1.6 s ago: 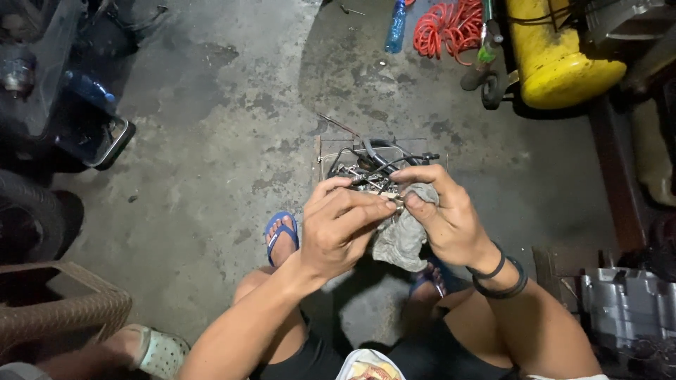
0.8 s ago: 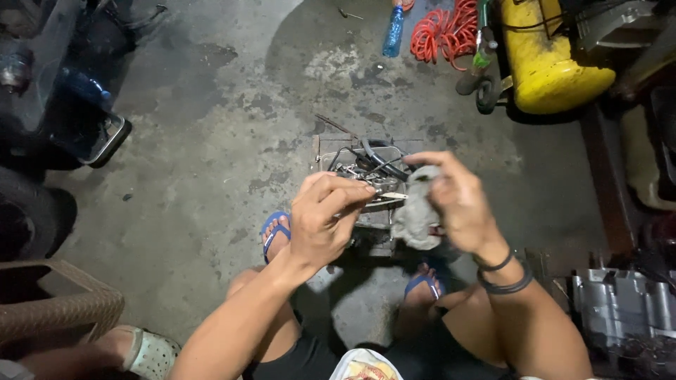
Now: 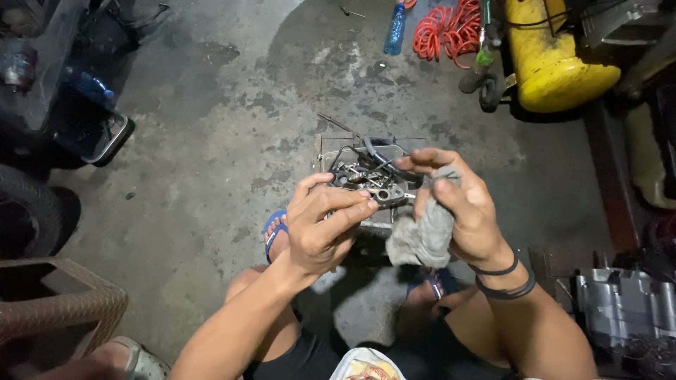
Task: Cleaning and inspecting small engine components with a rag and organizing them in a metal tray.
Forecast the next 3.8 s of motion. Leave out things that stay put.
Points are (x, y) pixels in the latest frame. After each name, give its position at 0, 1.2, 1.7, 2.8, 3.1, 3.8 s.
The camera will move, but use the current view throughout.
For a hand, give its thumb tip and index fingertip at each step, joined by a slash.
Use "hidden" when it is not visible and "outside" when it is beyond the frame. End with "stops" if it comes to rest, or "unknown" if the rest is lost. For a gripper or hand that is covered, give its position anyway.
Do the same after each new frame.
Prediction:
grey rag: (427, 227) (430, 234) (427, 227) (418, 240) (445, 219) (432, 192)
metal rocker arm: (386, 195) (383, 197) (381, 190) (382, 186) (335, 128) (336, 147)
left hand: (366, 208)/(375, 210) (364, 207)/(370, 210) (364, 198)/(365, 193) (365, 192)/(364, 190) (326, 138)/(323, 131) (329, 147)/(325, 141)
right hand: (438, 180)/(417, 154) (432, 191)/(421, 151) (431, 189)/(422, 151) (415, 197)/(408, 152) (458, 175)/(449, 145) (443, 149)/(431, 127)

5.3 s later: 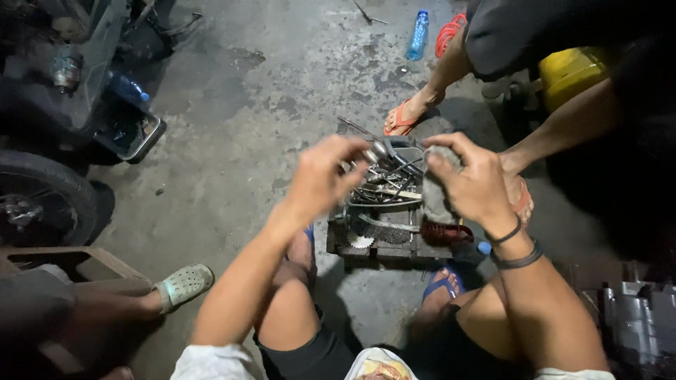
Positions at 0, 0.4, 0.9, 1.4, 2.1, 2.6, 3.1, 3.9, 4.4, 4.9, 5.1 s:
grey rag: (439, 188) (425, 229) (427, 243) (431, 250) (432, 225) (436, 225) (427, 220) (421, 211) (425, 203) (419, 203) (411, 216)
metal rocker arm: (375, 153) (410, 193) (411, 206) (413, 222) (401, 209) (406, 202) (408, 201) (396, 186) stops
left hand: (367, 164)/(372, 147) (387, 200)/(400, 191) (385, 212)/(394, 211) (388, 221)/(391, 224) (378, 216)/(382, 215) (384, 207)/(385, 203) (396, 204)/(398, 198) (378, 189)/(382, 183) (378, 186)/(382, 178) stops
right hand: (424, 157)/(424, 142) (406, 195)/(403, 189) (414, 215)/(401, 204) (427, 208)/(407, 215) (420, 232)/(417, 152) (441, 182)/(436, 149) (409, 207)/(415, 157) (412, 190)/(410, 154) (419, 177)/(419, 145) (405, 182)/(413, 141) (399, 190)/(404, 136)

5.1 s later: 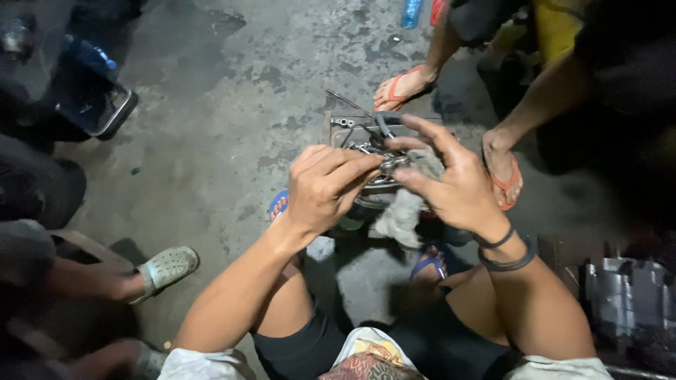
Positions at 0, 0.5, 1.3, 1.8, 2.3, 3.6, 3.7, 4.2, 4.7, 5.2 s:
grey rag: (408, 203) (453, 161) (459, 154) (457, 172) (443, 187) (534, 180) (550, 187) (560, 196) (525, 231) (547, 200)
metal rocker arm: (391, 165) (333, 118) (327, 142) (333, 142) stops
curved black hose with thin cable: (388, 127) (388, 127) (388, 127) (388, 127) (404, 140) (542, 126) (558, 132) (561, 147) (524, 193) (515, 203)
thin black wire: (355, 153) (355, 153) (355, 153) (355, 153) (360, 158) (412, 140) (427, 140) (533, 134) (521, 192) (497, 198)
left hand: (376, 168)/(382, 163) (321, 127)/(316, 119) (333, 147)/(333, 141) (315, 134)/(313, 126) (351, 166)/(349, 160) (373, 130)/(370, 125) (386, 130)/(381, 127) (480, 126)/(471, 123) (502, 188)/(502, 181) (483, 200)/(479, 198)
right hand: (395, 175)/(401, 115) (453, 128)/(458, 99) (455, 125)/(458, 106) (447, 147)/(451, 122) (406, 165)/(412, 130) (549, 146)/(558, 139) (566, 154)/(574, 148) (578, 164)/(583, 158) (538, 201)/(541, 202) (506, 214)/(512, 212)

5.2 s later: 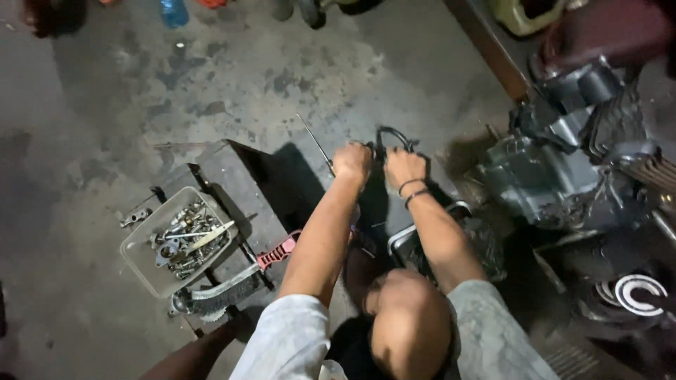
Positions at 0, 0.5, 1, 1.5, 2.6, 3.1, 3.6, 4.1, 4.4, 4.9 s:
grey rag: (389, 147) (374, 107) (165, 190) (230, 180) (233, 204) (236, 211) (240, 204) (252, 206) (253, 206) (251, 214)
curved black hose with thin cable: (395, 141) (372, 170) stops
thin black wire: (371, 153) (337, 174) hidden hidden hidden hidden hidden hidden hidden hidden
cream toothbrush: (209, 236) (209, 236) (209, 236) (209, 236) (203, 209) (218, 223) (209, 205) (220, 205) (221, 206) (221, 214)
clear plastic tub of bolts: (180, 242) (180, 242) (180, 242) (180, 242) (202, 227) (203, 231) stops
small dark gear wheel: hidden hidden hidden (136, 271) (136, 271) (136, 271) (136, 271) (191, 240) (184, 258) (145, 276)
left hand: (363, 160)/(361, 159) (361, 125)/(345, 93) (168, 202)/(170, 197) (108, 269)/(114, 265) (178, 271)/(165, 250) (185, 269)/(174, 253) (222, 253)/(224, 252) (236, 237)/(238, 238) (236, 251)/(227, 241) (196, 248)/(198, 242)
right hand: (385, 165)/(391, 157) (363, 62)/(382, 79) (158, 209)/(128, 175) (215, 177)/(209, 154) (230, 214)/(233, 201) (229, 225)/(241, 222) (236, 214)/(241, 206) (246, 214)/(251, 206) (248, 216)/(252, 206) (246, 222)/(251, 212)

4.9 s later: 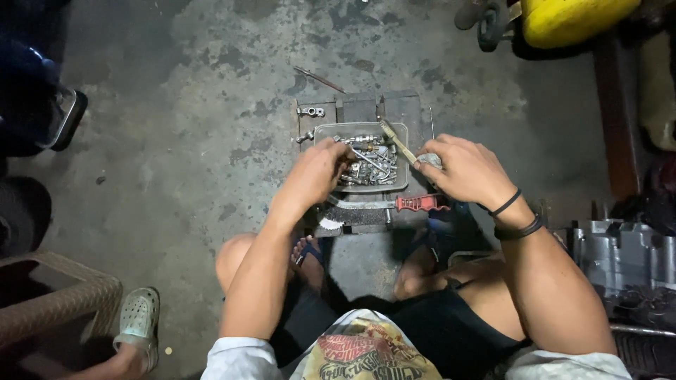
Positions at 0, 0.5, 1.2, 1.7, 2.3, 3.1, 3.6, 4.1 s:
grey rag: (429, 163) (413, 165) (400, 165) (406, 159) (401, 164) (401, 165) (415, 143) (386, 159)
cream toothbrush: (402, 148) (387, 156) (373, 155) (373, 153) (373, 153) (375, 155) (360, 143) (360, 143)
small dark gear wheel: (344, 163) (350, 164) (360, 166) (357, 158) (352, 160) (356, 150) (350, 144) (358, 157)
left hand: (346, 166)/(347, 161) (343, 175)/(344, 179) (363, 170)/(365, 158) (360, 160)/(363, 155) (359, 162)/(365, 148) (355, 159)/(365, 135) (353, 153)/(357, 127) (368, 168)/(368, 151)
right hand: (424, 166)/(425, 161) (406, 175)/(407, 163) (386, 167)/(384, 163) (390, 162)/(388, 150) (385, 167)/(381, 156) (383, 171)/(385, 158) (413, 137)/(404, 127) (375, 167)/(373, 145)

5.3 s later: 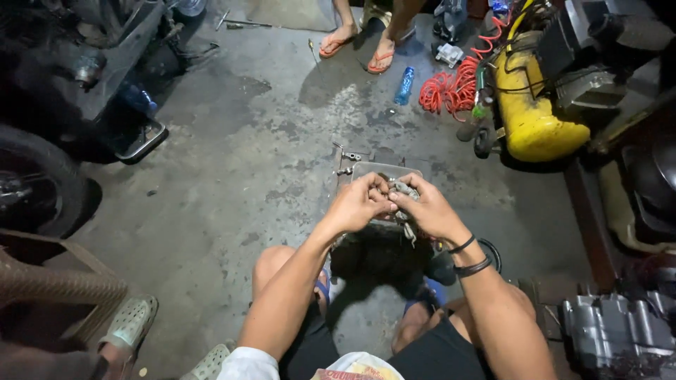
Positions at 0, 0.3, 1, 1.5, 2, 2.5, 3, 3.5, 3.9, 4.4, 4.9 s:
grey rag: (405, 203) (405, 203) (397, 188) (399, 193) (397, 186) (400, 183) (406, 183) (402, 185) (403, 183) (397, 192) (394, 193)
small dark gear wheel: (387, 194) (389, 197) (383, 183) (384, 183) (389, 178) (389, 182) (394, 183) (393, 181) (390, 180) (392, 183) hidden
left hand: (390, 208)/(387, 191) (397, 224)/(392, 195) (379, 188)/(376, 184) (378, 178)/(383, 183) (386, 187)/(385, 182) (388, 189)/(387, 183) (391, 200)/(386, 189) (389, 186)/(388, 181) (390, 191)/(383, 184) (385, 189)/(383, 197) (380, 184)/(380, 202)
right hand: (391, 195)/(393, 188) (393, 202)/(388, 200) (388, 174)/(398, 162) (393, 180)/(401, 161) (402, 162)/(395, 166) (394, 166)/(395, 161) (399, 165)/(399, 176) (398, 165)/(401, 170) (399, 165)/(399, 177) (401, 173)/(401, 191) (391, 187)/(396, 191)

